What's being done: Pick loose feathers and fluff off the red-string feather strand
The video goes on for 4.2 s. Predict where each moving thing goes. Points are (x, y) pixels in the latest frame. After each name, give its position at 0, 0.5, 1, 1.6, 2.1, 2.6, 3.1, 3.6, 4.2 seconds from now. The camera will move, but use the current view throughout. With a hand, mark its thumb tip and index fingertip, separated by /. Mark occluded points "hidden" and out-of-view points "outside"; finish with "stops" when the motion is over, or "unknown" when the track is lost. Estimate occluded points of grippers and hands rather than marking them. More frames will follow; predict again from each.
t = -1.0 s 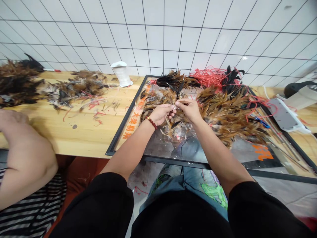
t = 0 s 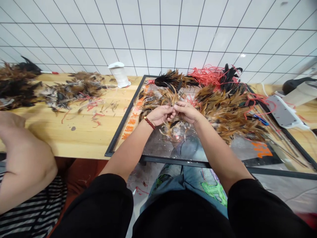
small bunch of brown feathers: (169, 116) (170, 115) (161, 102) (161, 96) (155, 93) (151, 91) (154, 91) (151, 92) (151, 93)
single brown feather: hidden hidden hidden (180, 100) (183, 99) (192, 94) (199, 91) (194, 84) hidden
left hand: (177, 108)/(174, 112) (177, 109)/(176, 111) (163, 98)/(163, 100) (165, 99)/(164, 100) (158, 96)/(158, 98) (155, 95)/(156, 98) (156, 96)/(159, 98) (154, 95)/(156, 98) (155, 94)/(155, 98)
right hand: (173, 107)/(173, 110) (172, 105)/(177, 108) (176, 114)/(176, 115) (178, 97)/(181, 102) (182, 97)/(184, 101) (201, 85)/(202, 90) (202, 90)/(201, 89) (190, 87)/(188, 83) (183, 106)/(184, 106)

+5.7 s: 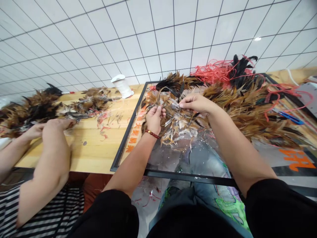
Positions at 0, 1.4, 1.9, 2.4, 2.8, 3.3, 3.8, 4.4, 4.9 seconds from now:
small bunch of brown feathers: (159, 104) (166, 111) (166, 113) (162, 108) (167, 114) (167, 115) (168, 115) (169, 122) (168, 109)
left hand: (162, 104)/(161, 107) (168, 108)/(168, 110) (169, 106)/(168, 109) (167, 104)/(164, 108) (173, 109)/(172, 112) (171, 108)/(170, 112) (172, 109)/(171, 112) (179, 115)/(173, 121) (170, 106)/(169, 104)
right hand: (178, 108)/(180, 108) (167, 106)/(173, 105) (168, 112)/(171, 110) (183, 102)/(185, 105) (177, 110)/(178, 113) (186, 96)/(186, 99) (205, 97)/(209, 100) (176, 117)/(171, 118) (173, 105)/(172, 109)

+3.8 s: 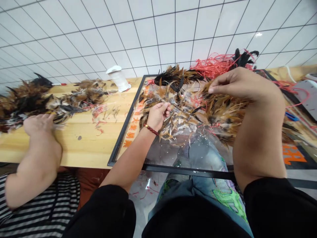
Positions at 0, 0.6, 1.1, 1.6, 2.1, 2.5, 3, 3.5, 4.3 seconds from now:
small bunch of brown feathers: (166, 110) (168, 117) (167, 103) (162, 104) (160, 107) (166, 110) (169, 111) (165, 107) (163, 105)
left hand: (171, 103)/(170, 106) (178, 110)/(171, 116) (169, 100)/(168, 98) (157, 93)/(160, 97) (155, 92)/(157, 99) (168, 98)/(167, 103) (174, 104)/(172, 108) (169, 100)/(168, 104) (165, 99)/(165, 102)
right hand: (206, 91)/(209, 94) (176, 111)/(170, 112) (172, 99)/(171, 104) (170, 106)/(169, 110) (177, 126)/(174, 128) (172, 97)/(177, 98) (185, 79)/(183, 80) (184, 97)/(173, 93) (184, 93)/(180, 92)

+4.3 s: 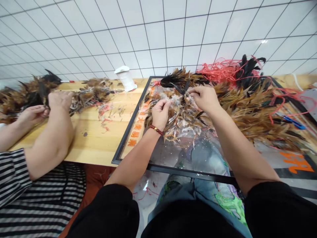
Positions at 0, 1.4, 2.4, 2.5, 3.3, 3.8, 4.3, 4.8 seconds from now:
small bunch of brown feathers: (169, 106) (174, 110) (171, 110) (171, 109) (174, 110) (179, 111) (169, 108) (171, 110)
left hand: (172, 101)/(172, 104) (180, 104)/(179, 109) (173, 101)/(172, 105) (174, 102)/(174, 105) (179, 103)/(177, 108) (184, 106)/(182, 111) (171, 98)/(171, 103) (174, 100)/(173, 103)
right hand: (190, 96)/(186, 95) (181, 104)/(176, 106) (184, 121)/(185, 120) (181, 113)/(184, 113) (176, 105)/(176, 103) (173, 105)/(178, 107) (198, 137)/(190, 140) (183, 111)/(186, 111)

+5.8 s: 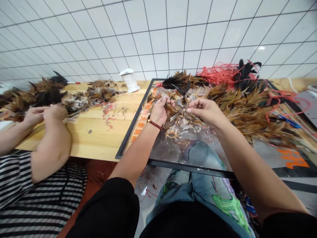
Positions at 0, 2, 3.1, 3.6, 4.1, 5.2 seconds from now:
small bunch of brown feathers: (168, 106) hidden (187, 118) (186, 117) (189, 117) (173, 108)
right hand: (185, 112)/(190, 109) (193, 115)/(192, 115) (195, 111)/(193, 114) (192, 113)/(185, 104) (192, 109)/(188, 107) (190, 123)/(195, 125)

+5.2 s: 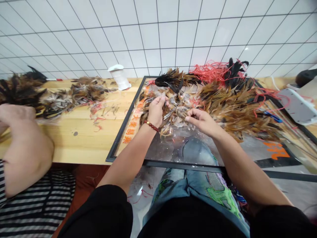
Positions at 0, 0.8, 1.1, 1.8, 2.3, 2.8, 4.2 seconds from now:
small bunch of brown feathers: (166, 105) (184, 114) (180, 114) (182, 116) (151, 98) (143, 67) (176, 73)
left hand: (167, 94)/(167, 100) (188, 108)/(186, 114) (187, 107)/(184, 113) (188, 108)/(184, 114) (140, 78)/(145, 87) (124, 49)/(136, 54) (182, 71)/(176, 79)
right hand: (184, 120)/(189, 122) (189, 108)/(188, 110) (194, 104)/(196, 109) (182, 107)/(183, 108) (163, 93)/(164, 92) (170, 118)/(168, 116) (180, 68)/(182, 72)

